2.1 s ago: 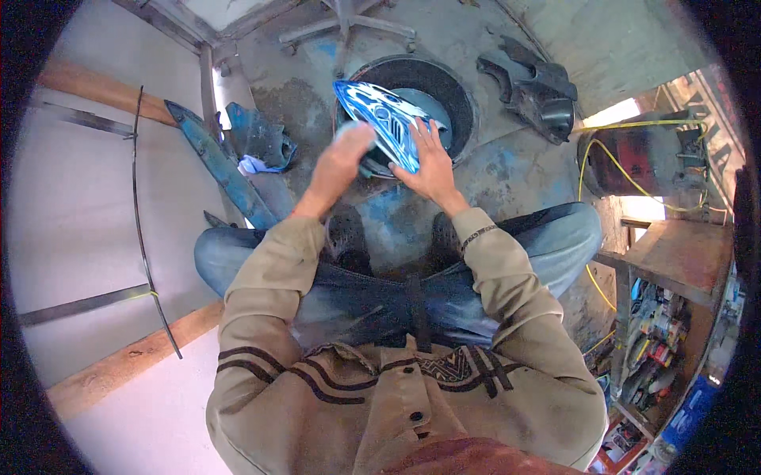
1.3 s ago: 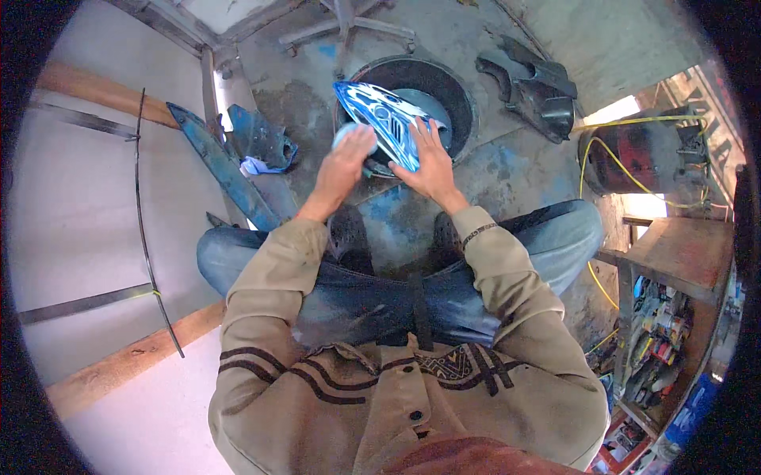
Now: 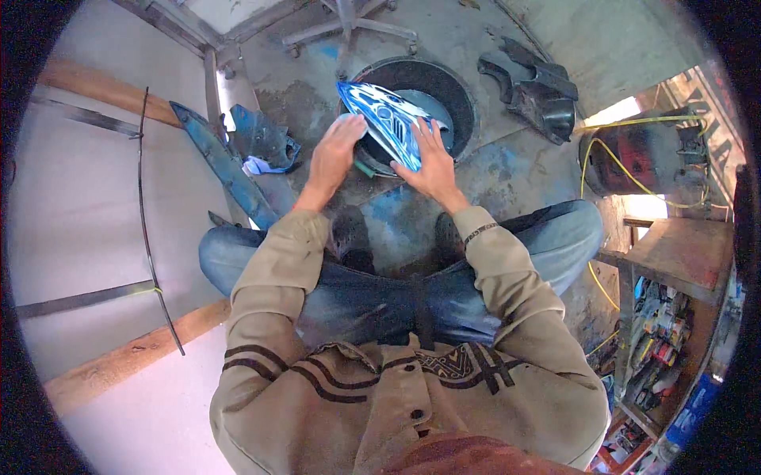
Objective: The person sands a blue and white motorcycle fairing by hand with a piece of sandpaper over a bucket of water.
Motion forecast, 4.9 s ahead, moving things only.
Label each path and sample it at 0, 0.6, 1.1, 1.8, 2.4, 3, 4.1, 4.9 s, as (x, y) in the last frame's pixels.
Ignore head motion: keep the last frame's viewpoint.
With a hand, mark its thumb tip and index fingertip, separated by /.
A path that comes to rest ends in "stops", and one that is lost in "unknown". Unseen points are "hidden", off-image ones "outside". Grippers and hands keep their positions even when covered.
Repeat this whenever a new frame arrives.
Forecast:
light blue sandpaper disc: (351, 125) (345, 113) (343, 126) (340, 121) (368, 129) (365, 137) (367, 143) (379, 154)
left hand: (353, 142)/(365, 121) (339, 114)/(340, 103) (349, 118)/(333, 107) (347, 122)/(338, 112) (363, 146)/(372, 128) (359, 148)/(367, 135) (362, 157)/(380, 140) (372, 162)/(389, 152)

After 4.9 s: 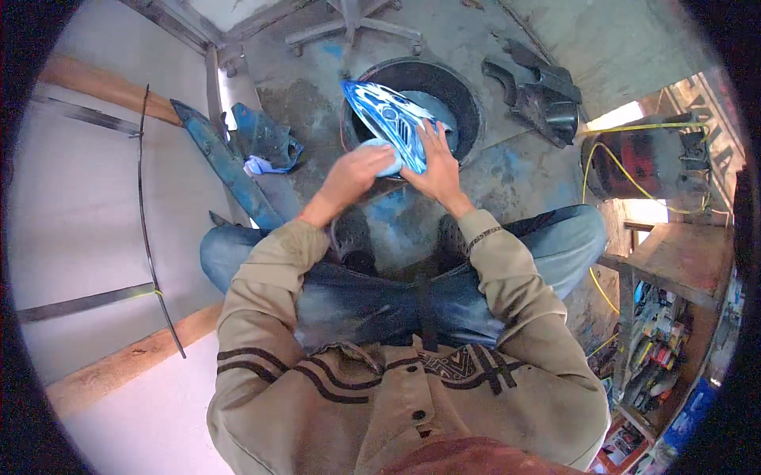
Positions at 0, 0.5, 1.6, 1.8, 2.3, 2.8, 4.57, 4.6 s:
light blue sandpaper disc: (380, 157) (358, 128) (357, 127) (377, 161) (360, 132) (371, 144) stops
left hand: (373, 165)/(391, 155) (353, 142)/(370, 123) (350, 138)/(362, 122) (365, 168)/(383, 156) (352, 142)/(364, 124) (363, 158)/(380, 139) (366, 154)/(381, 137) (365, 151)/(380, 135)

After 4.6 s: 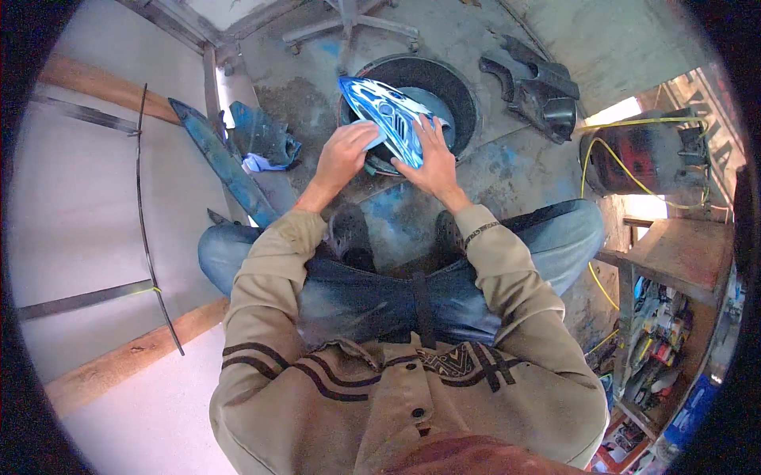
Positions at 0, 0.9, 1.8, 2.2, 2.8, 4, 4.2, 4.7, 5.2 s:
light blue sandpaper disc: (370, 135) (369, 134) (365, 128) (371, 132) (374, 140) (383, 147) (383, 148) (382, 148) (394, 158)
left hand: (363, 148)/(378, 131) (369, 147)/(378, 132) (357, 144)/(374, 125) (366, 146)/(380, 131) (373, 158)/(389, 140) (383, 161)/(396, 148) (384, 162)/(397, 148) (384, 162)/(396, 149) (387, 176)/(410, 162)

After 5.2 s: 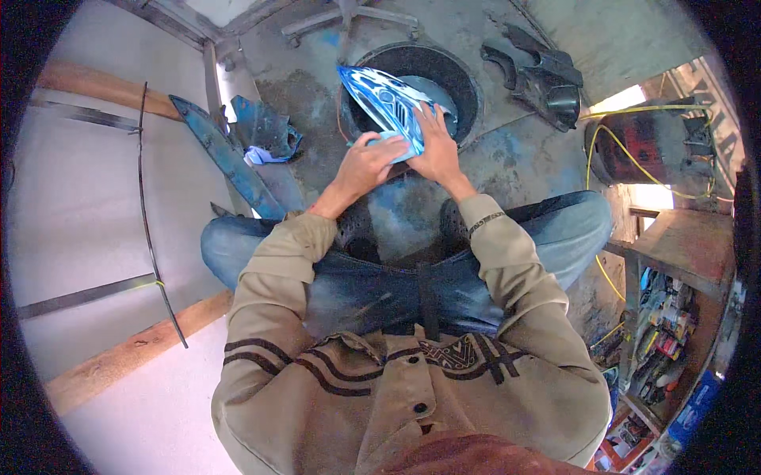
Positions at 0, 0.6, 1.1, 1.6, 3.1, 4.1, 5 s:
light blue sandpaper disc: (395, 145) (384, 134) (386, 136) (392, 140) (382, 134) (393, 143) (393, 141)
left hand: (389, 163)/(411, 149) (383, 150)/(400, 134) (386, 153)/(401, 136) (390, 157)/(406, 141) (386, 149)/(399, 133) (393, 157)/(407, 141) (394, 155)/(407, 141)

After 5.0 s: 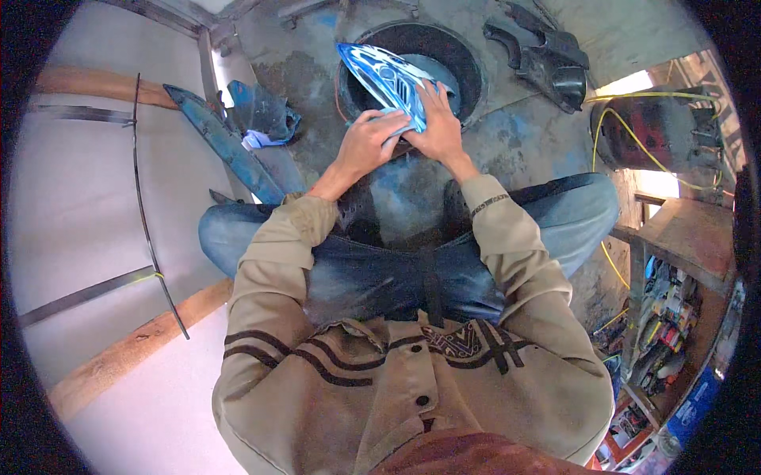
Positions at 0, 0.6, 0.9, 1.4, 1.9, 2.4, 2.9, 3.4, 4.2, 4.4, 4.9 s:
light blue sandpaper disc: (395, 120) (389, 121) (374, 106) (393, 127) (370, 99) (401, 138) (395, 128) (385, 120) (381, 115) (410, 153) (405, 147)
left hand: (396, 135)/(410, 120) (388, 135)/(407, 116) (373, 121)/(388, 101) (383, 139)/(403, 121) (373, 114)/(383, 91) (394, 150)/(413, 136) (389, 141)/(409, 126) (386, 135)/(402, 118) (381, 137)/(401, 117) (400, 165)/(424, 150) (397, 163)/(423, 148)
right hand: (404, 131)/(419, 87) (404, 129)/(420, 87) (404, 130)/(421, 86) (398, 130)/(420, 88) (414, 149)/(425, 92) (422, 150)/(423, 93) (419, 150)/(423, 93) (436, 171)/(425, 101) unknown

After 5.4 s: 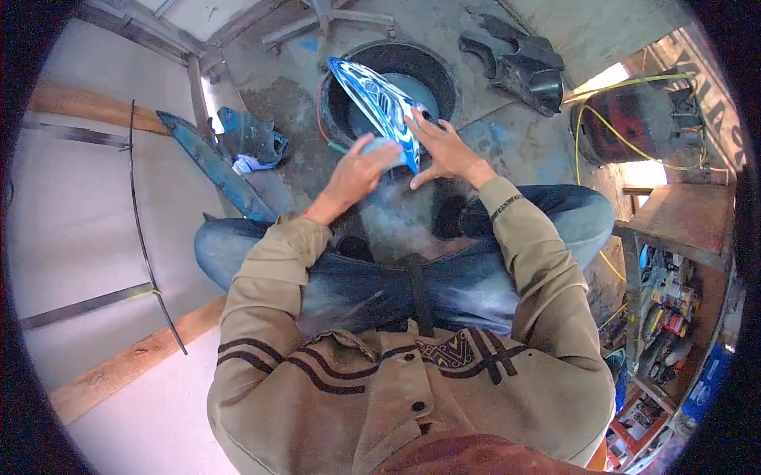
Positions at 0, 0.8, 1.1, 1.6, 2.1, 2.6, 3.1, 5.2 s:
light blue sandpaper disc: (383, 151) (387, 153) (397, 166) (389, 155) (373, 136) (363, 128) (372, 140) (369, 135)
left hand: (378, 168)/(399, 151) (380, 168)/(400, 151) (393, 181)/(412, 165) (383, 167)/(404, 156) (377, 156)/(396, 140) (362, 149)/(377, 128) (369, 156)/(386, 137) (369, 155)/(388, 138)

